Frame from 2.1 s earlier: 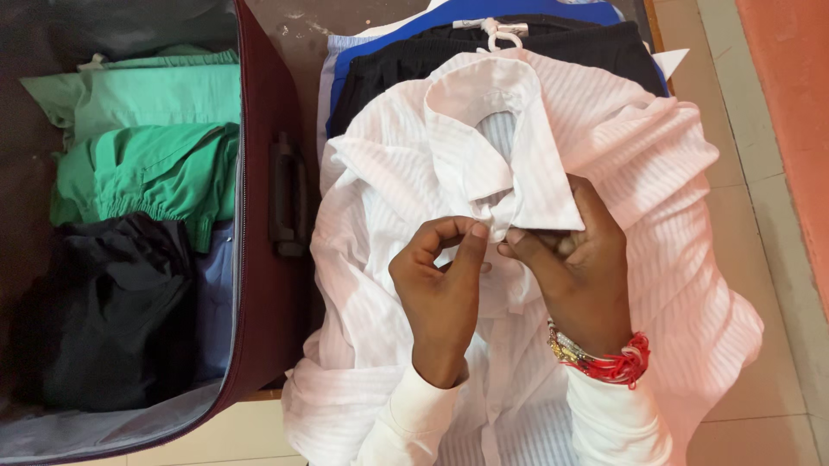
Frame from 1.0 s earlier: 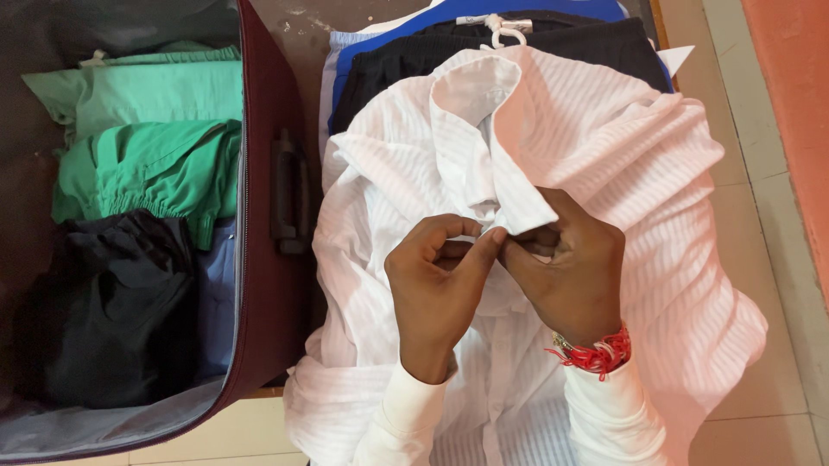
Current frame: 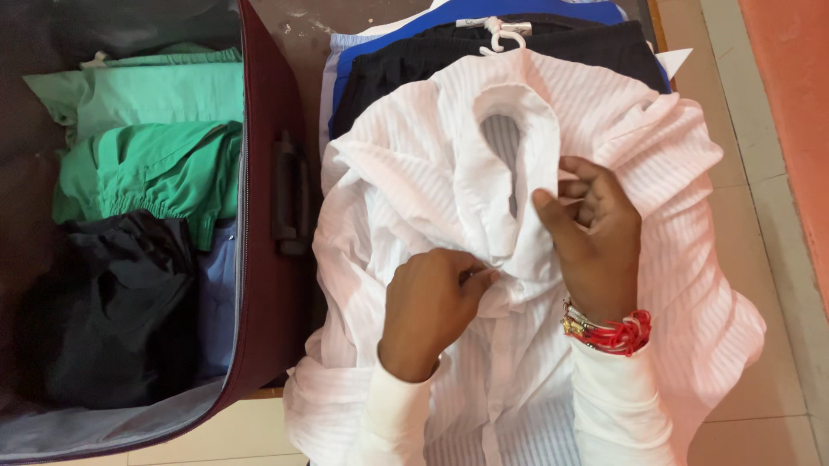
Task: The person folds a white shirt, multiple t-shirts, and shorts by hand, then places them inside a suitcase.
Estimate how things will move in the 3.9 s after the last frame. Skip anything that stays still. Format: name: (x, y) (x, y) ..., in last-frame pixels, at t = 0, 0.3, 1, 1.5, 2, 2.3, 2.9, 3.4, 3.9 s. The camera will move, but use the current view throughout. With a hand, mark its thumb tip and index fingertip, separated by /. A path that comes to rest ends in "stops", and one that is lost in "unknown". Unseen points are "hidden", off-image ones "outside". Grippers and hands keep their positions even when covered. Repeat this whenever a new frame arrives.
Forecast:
white striped collared shirt: (514, 285) (509, 285) (509, 283) (516, 286) (518, 286) (516, 285) (514, 286) (514, 292) (514, 317)
left hand: (490, 278)/(483, 280) (474, 217)/(434, 194) (448, 209)/(420, 180) (387, 207)/(382, 210) (402, 198)/(395, 195) (410, 210)/(412, 224) (431, 217)/(396, 196) (373, 207)/(369, 198) (503, 259)/(486, 218)
right hand: (541, 195)/(557, 164) (522, 253)/(511, 240) (515, 303)/(533, 288) (633, 191)/(596, 193) (568, 195)/(569, 183) (590, 204)/(574, 218) (575, 195)/(594, 168) (596, 201)/(630, 184) (501, 276)/(495, 191)

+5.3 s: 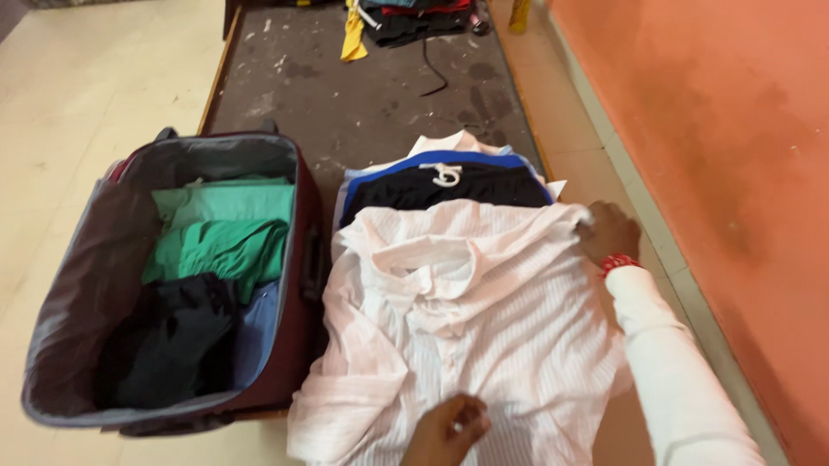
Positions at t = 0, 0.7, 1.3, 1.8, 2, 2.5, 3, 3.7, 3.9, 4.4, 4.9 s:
white striped collared shirt: (460, 337) (446, 438) outside outside outside (359, 254) (410, 447) (453, 437) (439, 186) (409, 248) (459, 354)
left hand: (487, 424)/(483, 415) outside/(379, 446) outside outside outside (93, 407)/(94, 397) outside/(212, 457) (324, 359)/(321, 342) (301, 146)/(283, 134) (241, 393)/(261, 365) outside
right hand: (579, 225)/(590, 214) outside outside outside outside outside outside (634, 344)/(619, 319) (623, 167)/(615, 137) (653, 315)/(629, 278) outside

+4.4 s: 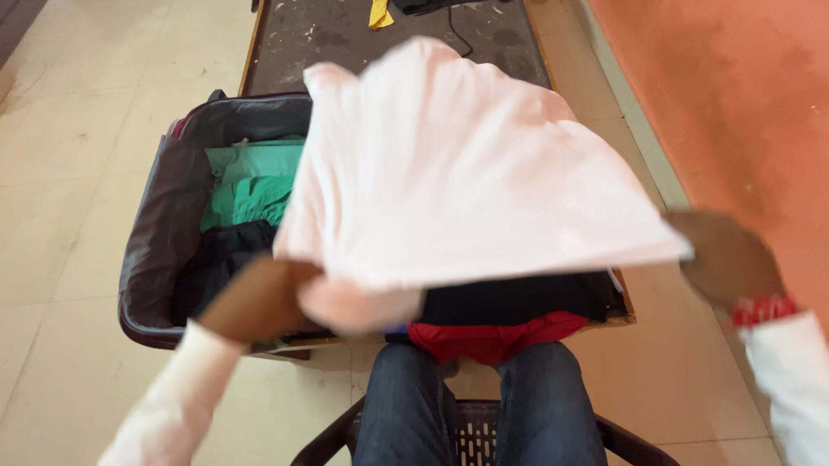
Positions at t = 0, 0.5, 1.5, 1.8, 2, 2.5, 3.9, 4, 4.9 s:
white striped collared shirt: (460, 181) (496, 285) (499, 206) (493, 195) (496, 192) (483, 190) (482, 185) (480, 181) (487, 183)
left hand: (310, 301)/(326, 280) outside (374, 124)/(362, 136) (407, 172)/(390, 154) (408, 215)/(381, 180) (378, 238)/(370, 221) (422, 249)/(431, 237) (391, 209)/(399, 203) (414, 237)/(424, 209)
right hand: (683, 250)/(662, 217) (739, 436)/(709, 392) (692, 187)/(695, 188) (595, 219)/(610, 201) (470, 243)/(478, 219) (508, 175)/(514, 166) (576, 195)/(569, 174) (562, 165)/(551, 144) (558, 236)/(564, 186)

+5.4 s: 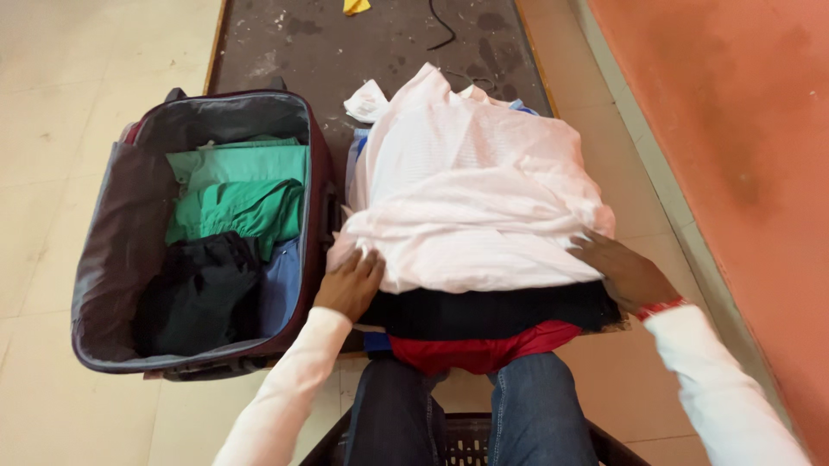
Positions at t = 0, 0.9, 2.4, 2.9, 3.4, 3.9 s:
white striped collared shirt: (473, 201) (483, 260) (455, 291) (485, 319) (501, 305) (490, 306)
left hand: (370, 276)/(378, 256) (382, 157)/(363, 145) (368, 342)/(367, 329) (363, 295)/(362, 277) (477, 322)/(468, 298) (619, 241)/(607, 217)
right hand: (615, 272)/(570, 246) (598, 176)/(597, 149) (441, 138)/(441, 147) (620, 313)/(649, 302) (640, 297)/(655, 296) (650, 323)/(642, 317)

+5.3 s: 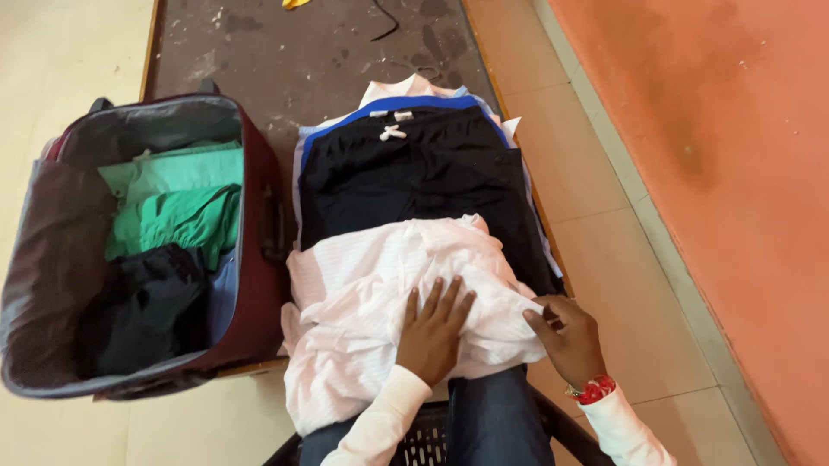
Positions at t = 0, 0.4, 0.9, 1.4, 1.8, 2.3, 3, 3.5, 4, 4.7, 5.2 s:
white striped collared shirt: (408, 311) (403, 312) (432, 297) (449, 278) (408, 306) (404, 288) (405, 292) (334, 169) (384, 282) (404, 284) (414, 291)
left hand: (456, 331)/(470, 293) (478, 381)/(484, 347) (536, 340)/(553, 318) (497, 357)/(487, 317) (391, 386)/(345, 376) (446, 356)/(431, 311) (419, 340)/(378, 304) (335, 244)/(359, 221) (288, 315)/(312, 307) (350, 310)/(338, 292) (344, 313)/(342, 293)
right hand: (526, 311)/(530, 298) (505, 283)/(511, 252) (533, 228)/(538, 220) (510, 202)/(516, 189) (403, 270)/(401, 241) (377, 246)/(370, 211) (439, 267)/(455, 257) (332, 249)/(330, 219) (411, 363)/(391, 335) (445, 298)/(450, 274) (450, 305)/(458, 289)

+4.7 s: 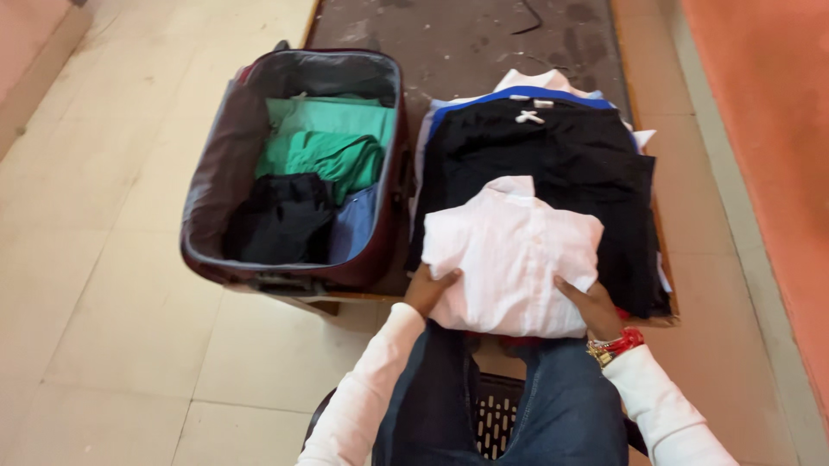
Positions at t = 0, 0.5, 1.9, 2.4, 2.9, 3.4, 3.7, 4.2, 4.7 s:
white striped collared shirt: (512, 263) (521, 270) (289, 219) (275, 207) (291, 215) stops
black shorts: (551, 188) (551, 188) (551, 188) (551, 188) (551, 188) (551, 188) (524, 210) (536, 226) (533, 243)
left hand: (456, 274)/(443, 257) (456, 273)/(453, 257) (262, 180)/(241, 182) (253, 186)/(229, 179) (248, 188)/(228, 172) (463, 309)/(472, 264) (454, 283)/(472, 263) (438, 317)/(448, 293) (494, 306)/(493, 257)
right hand: (557, 281)/(560, 263) (555, 291)/(562, 280) (309, 255)/(303, 180) (302, 256)/(293, 184) (313, 230)/(313, 185) (580, 304)/(606, 259) (595, 296)/(598, 269) (614, 335)/(613, 323) (548, 283)/(566, 239)

